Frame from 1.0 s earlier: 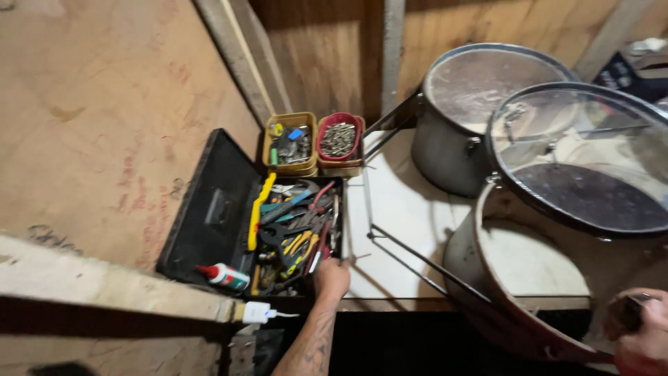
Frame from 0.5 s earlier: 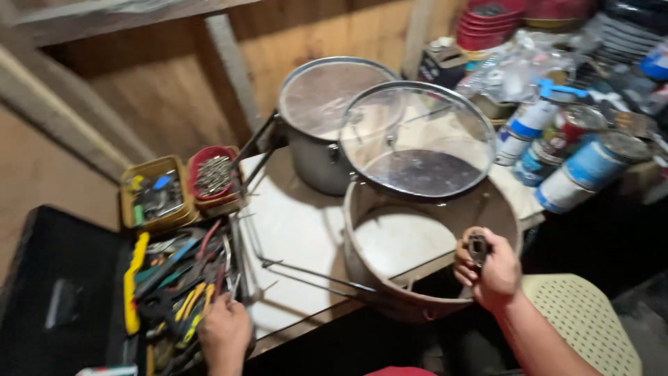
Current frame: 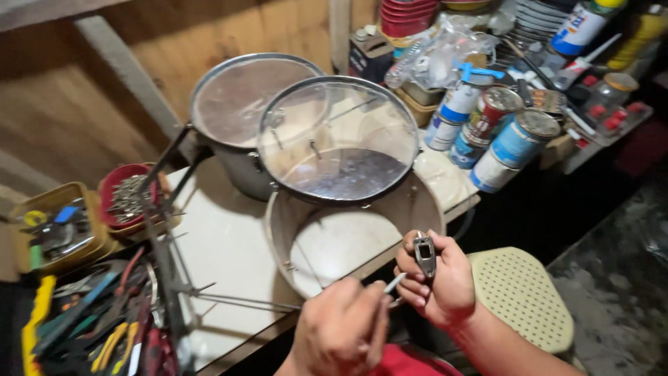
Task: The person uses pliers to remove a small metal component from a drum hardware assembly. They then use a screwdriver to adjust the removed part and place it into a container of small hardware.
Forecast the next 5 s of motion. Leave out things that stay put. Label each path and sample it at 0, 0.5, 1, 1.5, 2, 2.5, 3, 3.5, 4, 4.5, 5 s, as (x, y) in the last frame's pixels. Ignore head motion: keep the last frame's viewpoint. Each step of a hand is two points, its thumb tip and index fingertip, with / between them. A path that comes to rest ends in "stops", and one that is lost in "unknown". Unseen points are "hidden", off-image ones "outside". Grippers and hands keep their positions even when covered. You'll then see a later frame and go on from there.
dark metal drum lug: (425, 255) (454, 250) (455, 262) (446, 263) (436, 257) (421, 263) (410, 258) (413, 263) (412, 264) (412, 268) (425, 249)
slim metal screwdriver-like tool: (392, 285) (455, 247) (460, 257) (454, 263) (435, 264) (415, 264) (409, 267) (417, 269) (415, 270) (414, 273) (419, 263)
left hand: (385, 300)/(384, 287) (459, 268)/(446, 237) (456, 266)/(450, 260) (454, 266)/(446, 262) (434, 279)/(424, 280) (414, 267)/(407, 271) (411, 274)/(404, 269) (417, 276)/(402, 284) (411, 276)/(400, 284) (410, 275)/(402, 284) (416, 274)/(406, 272)
right hand: (426, 235)/(413, 251) (459, 227)/(441, 244) (461, 237)/(443, 258) (456, 245)/(436, 264) (446, 245)/(428, 259) (436, 242)/(414, 261) (422, 245)/(405, 261) (423, 254)/(408, 264) (419, 257)/(407, 269) (420, 261)/(409, 272) (424, 224)/(414, 245)

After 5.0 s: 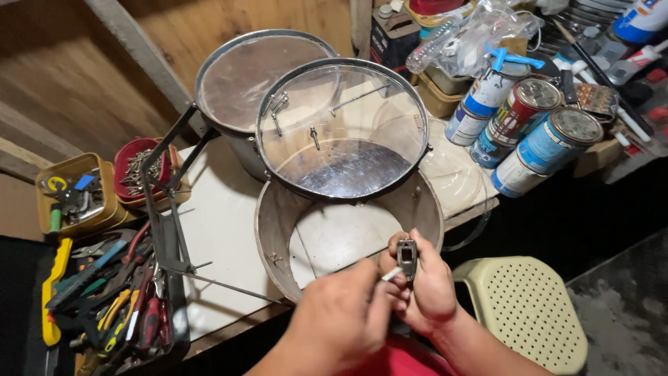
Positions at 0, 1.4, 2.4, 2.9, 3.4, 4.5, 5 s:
dark metal drum lug: (407, 257) (413, 274) (400, 285) (401, 283) (401, 281) (407, 274) (418, 282)
slim metal screwdriver-like tool: (390, 275) (359, 265) (364, 256) (369, 256) (368, 253) (363, 246) (374, 271)
left hand: (385, 286)/(375, 283) (369, 268)/(361, 268) (382, 268)/(391, 266) (384, 265)/(393, 267) (383, 262)/(387, 264) (377, 262)/(388, 258) (369, 277)/(385, 273)
right hand: (411, 230)/(395, 251) (417, 244)/(401, 250) (397, 258)/(367, 239) (400, 258)/(372, 238) (401, 253)/(372, 237) (416, 249)/(385, 244) (428, 262)/(404, 280)

